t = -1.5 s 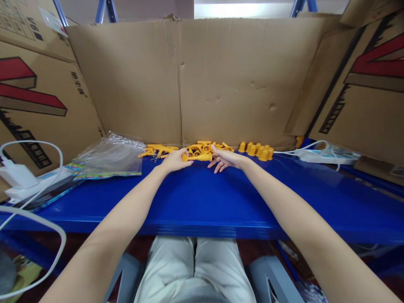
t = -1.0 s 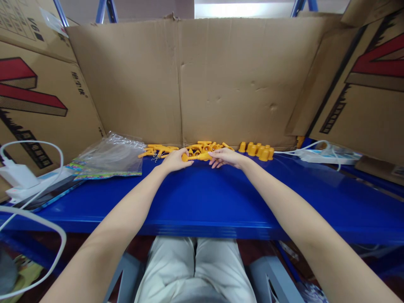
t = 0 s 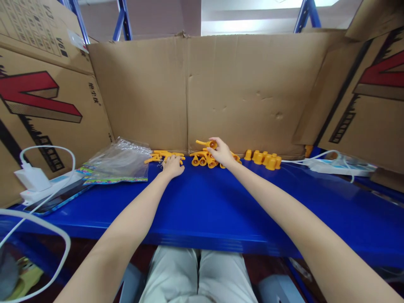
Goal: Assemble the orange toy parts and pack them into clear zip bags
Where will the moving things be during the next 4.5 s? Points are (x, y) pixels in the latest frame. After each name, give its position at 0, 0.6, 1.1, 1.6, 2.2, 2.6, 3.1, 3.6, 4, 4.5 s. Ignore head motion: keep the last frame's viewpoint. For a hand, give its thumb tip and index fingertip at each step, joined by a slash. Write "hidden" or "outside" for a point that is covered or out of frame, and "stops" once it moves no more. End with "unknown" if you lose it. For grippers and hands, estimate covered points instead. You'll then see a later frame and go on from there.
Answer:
orange T-handle corkscrew: hidden (173, 162) (180, 170) (180, 170) (181, 169) (181, 171) (186, 170) (187, 167) stops
orange bell-shaped sleeve: (249, 155) (249, 155) (249, 155) (249, 155) (249, 155) (248, 158) (249, 156) (224, 155) (218, 165) (216, 166)
left hand: (182, 165)/(182, 160) (183, 168)/(182, 166) (186, 168)/(185, 169) (186, 168)/(185, 170) (181, 166)/(183, 165) (180, 171)/(185, 166) stops
right hand: (207, 147)/(208, 140) (199, 160)/(197, 155) (245, 151)/(243, 144) (241, 157)/(243, 156) (243, 161)/(243, 159) (244, 163)/(242, 161) (245, 161)/(245, 159) (224, 159)/(224, 153) (219, 169)/(215, 162) (217, 168)/(214, 163)

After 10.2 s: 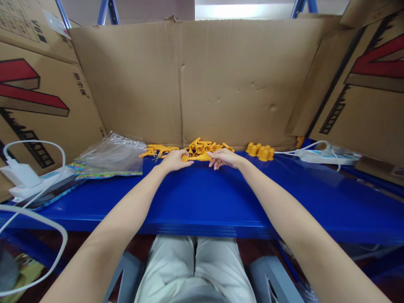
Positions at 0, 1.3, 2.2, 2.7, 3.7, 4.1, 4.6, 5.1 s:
orange T-handle corkscrew: (188, 157) (189, 156) (191, 140) (190, 144) hidden hidden hidden hidden
orange bell-shaped sleeve: (205, 157) (206, 154) (193, 146) hidden hidden hidden hidden hidden
orange T-handle corkscrew: hidden hidden hidden hidden hidden hidden (163, 154) (164, 142)
orange bell-shaped sleeve: hidden hidden hidden hidden hidden (255, 158) (250, 155) (249, 149)
left hand: (193, 162)/(188, 159) (193, 161)/(190, 154) (185, 161)/(184, 163) (186, 161)/(185, 164) (185, 162)/(184, 164) (170, 159)/(169, 153) (168, 159)/(169, 156) (167, 144)/(167, 145)
right hand: (205, 153)/(209, 161) (207, 149)/(207, 156) (191, 147)/(189, 142) (192, 150)/(190, 147) (255, 158)/(256, 150) (255, 156)/(256, 150) (245, 160)/(248, 156) (245, 155)/(248, 151)

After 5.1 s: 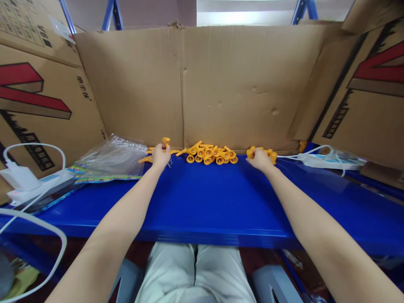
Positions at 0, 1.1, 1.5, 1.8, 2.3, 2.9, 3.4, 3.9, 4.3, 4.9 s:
orange T-handle corkscrew: (165, 145) (185, 151) (189, 156) (191, 162) stops
orange bell-shaped sleeve: (251, 153) (208, 164) (207, 163) (209, 163) (206, 161) stops
left hand: (168, 147)/(168, 148) (182, 139)/(186, 145) (191, 152)/(190, 149) (194, 168)/(195, 159) (189, 164)/(190, 162) (191, 165)/(189, 162) (191, 165)/(190, 162) (194, 165)/(190, 162) stops
right hand: (247, 159)/(250, 155) (208, 168)/(205, 162) (206, 167)/(203, 161) (208, 167)/(204, 161) (208, 162)/(211, 163) (208, 162)/(210, 159) (210, 155)/(211, 164) (210, 153)/(212, 164) (209, 163)/(209, 157) (209, 157)/(210, 163)

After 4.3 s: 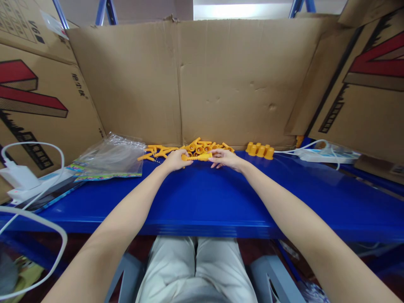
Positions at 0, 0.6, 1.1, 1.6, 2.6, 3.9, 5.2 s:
orange T-handle corkscrew: (187, 157) (188, 157) (188, 157) (188, 157) (200, 126) (191, 144) (186, 146)
orange bell-shaped sleeve: (205, 157) (205, 156) (205, 157) (205, 157) (212, 129) (196, 146) hidden
left hand: (192, 162)/(188, 159) (194, 162)/(188, 159) (194, 163)/(188, 159) (194, 163)/(189, 158) (189, 160)/(188, 159) (176, 162)/(174, 155) (171, 160)/(172, 157)
right hand: (207, 159)/(207, 154) (207, 153)/(208, 159) (207, 155)/(209, 161) (207, 150)/(209, 161) (210, 131)/(213, 127) (192, 147)/(190, 138) (190, 150)/(187, 151)

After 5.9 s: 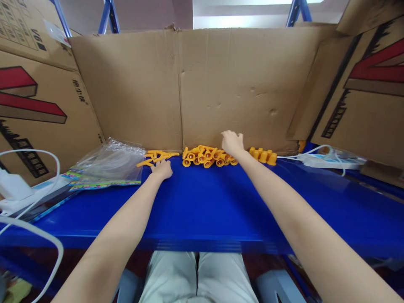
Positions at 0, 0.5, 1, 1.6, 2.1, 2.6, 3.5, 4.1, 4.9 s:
orange T-handle corkscrew: hidden (162, 163) (162, 166) (178, 171) (184, 171) (185, 169) (188, 165) stops
orange bell-shaped sleeve: hidden (251, 154) (252, 160) (246, 156) (221, 164) (213, 164) (205, 164) stops
left hand: (168, 170)/(171, 163) (167, 168)/(171, 165) (180, 165)/(174, 163) (178, 173)/(176, 171) (182, 174)/(183, 170) (185, 172)/(185, 168) (187, 170)/(188, 165) (189, 169)/(189, 164) (190, 169)/(190, 165)
right hand: (226, 139)/(221, 135) (254, 157)/(251, 152) (246, 162)/(249, 158) (250, 162)/(249, 157) (224, 168)/(221, 163) (218, 168)/(215, 164) (209, 167)/(210, 160) (209, 153)/(214, 166) (208, 154)/(212, 166)

